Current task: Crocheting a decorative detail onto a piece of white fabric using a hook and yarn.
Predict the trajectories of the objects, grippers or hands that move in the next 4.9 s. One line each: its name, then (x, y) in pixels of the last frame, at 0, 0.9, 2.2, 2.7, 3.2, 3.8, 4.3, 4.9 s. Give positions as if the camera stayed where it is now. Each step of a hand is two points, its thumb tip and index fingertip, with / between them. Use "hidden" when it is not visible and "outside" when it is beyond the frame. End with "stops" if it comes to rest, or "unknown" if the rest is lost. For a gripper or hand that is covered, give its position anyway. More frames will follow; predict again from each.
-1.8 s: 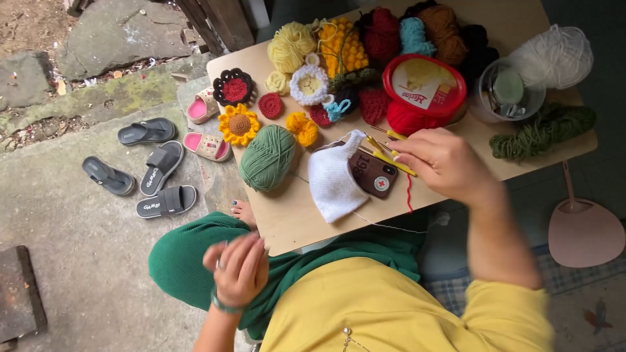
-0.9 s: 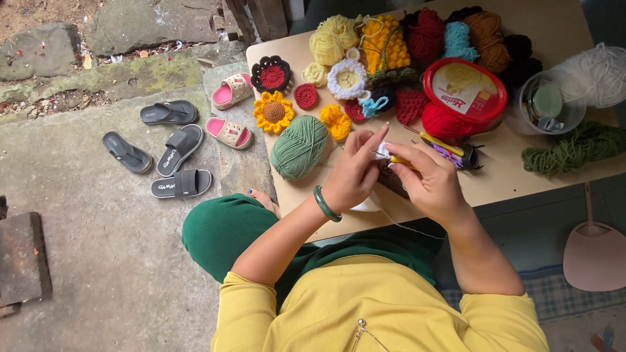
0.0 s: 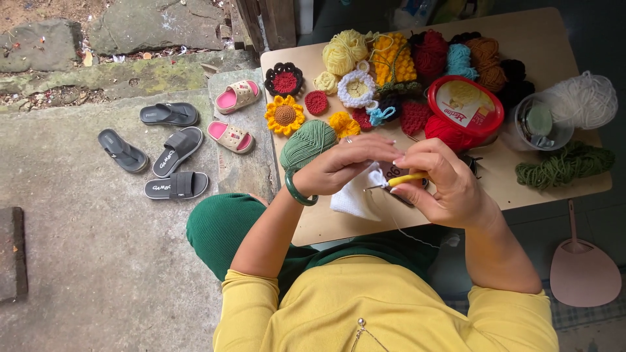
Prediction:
white crocheted fabric piece: (356, 196) (396, 177) (368, 212) (360, 205) (379, 195) (371, 201) (366, 204) (350, 206)
yellow-handled crochet hook: (403, 180) (422, 160) (410, 161) (414, 165) (403, 169) (415, 163) (419, 165) (416, 171)
left hand: (371, 158)/(400, 159) (376, 157)/(387, 152) (386, 161)/(389, 120) (387, 163)/(386, 114) (391, 157)/(386, 115) (388, 160)/(382, 111) (384, 159)/(381, 112) (376, 163)/(380, 118)
right hand: (395, 182)/(397, 160) (410, 154)/(416, 133) (412, 162)/(408, 150) (414, 166)/(411, 153) (408, 159)/(404, 156) (414, 164)/(414, 155) (419, 165)/(419, 157) (417, 170)/(414, 162)

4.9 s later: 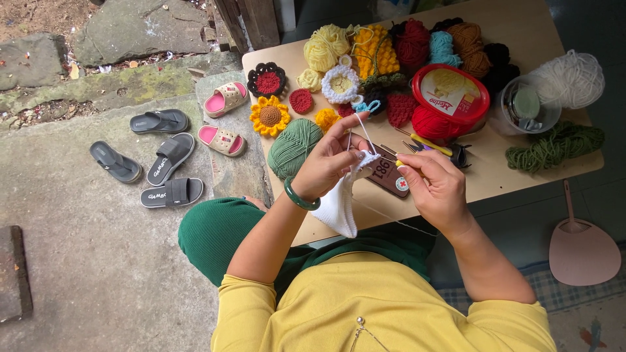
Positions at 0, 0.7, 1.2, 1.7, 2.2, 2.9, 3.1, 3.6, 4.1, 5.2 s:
left hand: (362, 159)/(363, 113) (359, 159)/(364, 117) (361, 160)/(368, 120) (363, 167)/(371, 123) (369, 168)/(367, 112) (368, 168)/(365, 110) (370, 170)/(364, 109) (370, 171)/(364, 110) (370, 172)/(363, 109) (371, 169)/(367, 113)

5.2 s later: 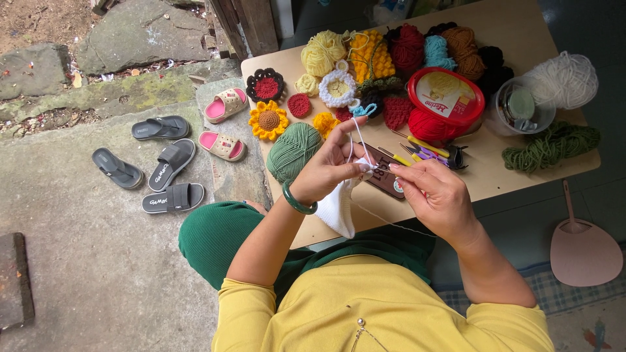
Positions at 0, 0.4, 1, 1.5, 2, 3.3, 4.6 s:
white crocheted fabric piece: (337, 207) (339, 206) (344, 200) (346, 202) (357, 201) (369, 218) (384, 192)
yellow-handled crochet hook: (395, 172) (395, 172) (395, 172) (396, 173) (396, 175) (408, 193) (406, 168)
left hand: (367, 171)/(363, 116) (368, 168)/(364, 115) (370, 172)/(365, 117) (370, 174)/(367, 118) (375, 176)/(372, 119) (390, 190)/(396, 126) (368, 163)/(380, 159)
right hand: (399, 176)/(389, 168) (397, 176)/(388, 168) (399, 177)/(391, 170) (400, 178)/(392, 172) (395, 176)/(388, 161) (412, 197)/(401, 183) (410, 175)/(399, 163)

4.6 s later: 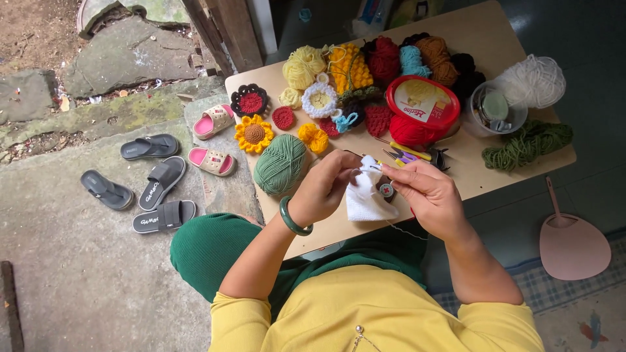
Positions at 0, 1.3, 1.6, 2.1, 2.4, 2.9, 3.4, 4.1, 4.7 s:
white crocheted fabric piece: (368, 198) (346, 219) (371, 198) (347, 224) (348, 224) (334, 228) (330, 228) (331, 220) (346, 215)
yellow-handled crochet hook: (387, 173) (391, 175) (389, 182) (402, 176) (402, 175) (406, 181) (403, 180) (402, 185) (390, 185)
left hand: (352, 171)/(362, 166) (377, 181)/(384, 150) (375, 175)/(378, 141) (376, 178)/(374, 136) (376, 178)/(375, 136) (370, 179)/(375, 143) (367, 178)/(372, 143) (368, 184)/(376, 149) (377, 188)/(383, 148)
right hand: (392, 180)/(381, 169) (394, 180)/(393, 168) (392, 176)/(390, 169) (397, 177)/(401, 170) (396, 178)/(400, 171) (402, 183)/(402, 177) (401, 181)/(400, 174) (406, 189)/(403, 179) (395, 189)/(384, 174)

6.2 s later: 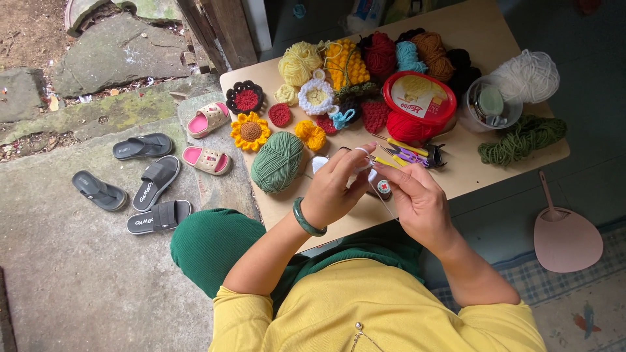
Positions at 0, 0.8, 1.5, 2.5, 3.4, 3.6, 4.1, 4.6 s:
white crocheted fabric piece: (337, 174) (339, 174) (349, 212) (373, 210) (334, 221) (330, 219) (359, 203) (349, 179)
yellow-handled crochet hook: (383, 172) (381, 175) (389, 173) (387, 179) (394, 176) (397, 182) (386, 175) (408, 181)
left hand: (368, 171)/(375, 151) (370, 170)/(372, 152) (366, 176)/(361, 134) (380, 178)/(370, 132) (366, 180)/(368, 139) (366, 182)/(370, 142) (374, 183)/(372, 137) (367, 178)/(370, 143)
right hand: (392, 181)/(372, 166) (384, 176)/(377, 160) (397, 179)/(387, 173) (392, 177)/(386, 157) (403, 181)/(392, 175) (402, 185)/(392, 178) (395, 182)/(381, 171) (409, 188)/(383, 176)

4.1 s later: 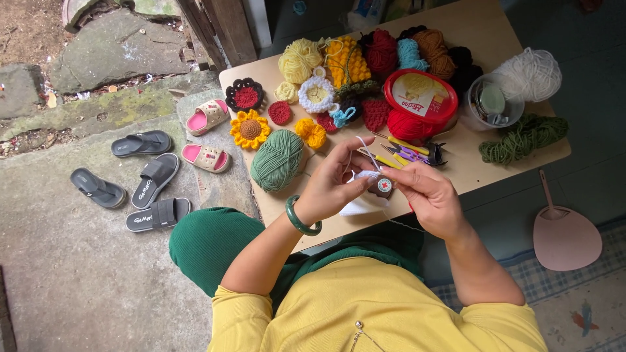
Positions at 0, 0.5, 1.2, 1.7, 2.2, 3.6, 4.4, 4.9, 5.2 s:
white crocheted fabric piece: (360, 202) (350, 178) (349, 178) (366, 188) (374, 205) (351, 172) (373, 204) (371, 204) (347, 170)
yellow-handled crochet hook: (387, 174) (409, 181) (408, 181) (388, 172) (395, 178) (390, 177) stops
left hand: (376, 182)/(374, 136) (368, 177)/(372, 142) (365, 176)/(370, 140) (372, 175)/(361, 136) (377, 177)/(364, 130) (370, 174)/(367, 153) (375, 174)/(355, 134) (378, 176)/(356, 134) (375, 175)/(359, 144)
right hand: (396, 182)/(382, 170) (410, 187)/(385, 175) (404, 185)/(381, 171) (397, 184)/(379, 165) (397, 183)/(386, 160) (404, 186)/(382, 171) (392, 184)/(379, 169) (391, 186)/(383, 167) (389, 181)/(385, 161)

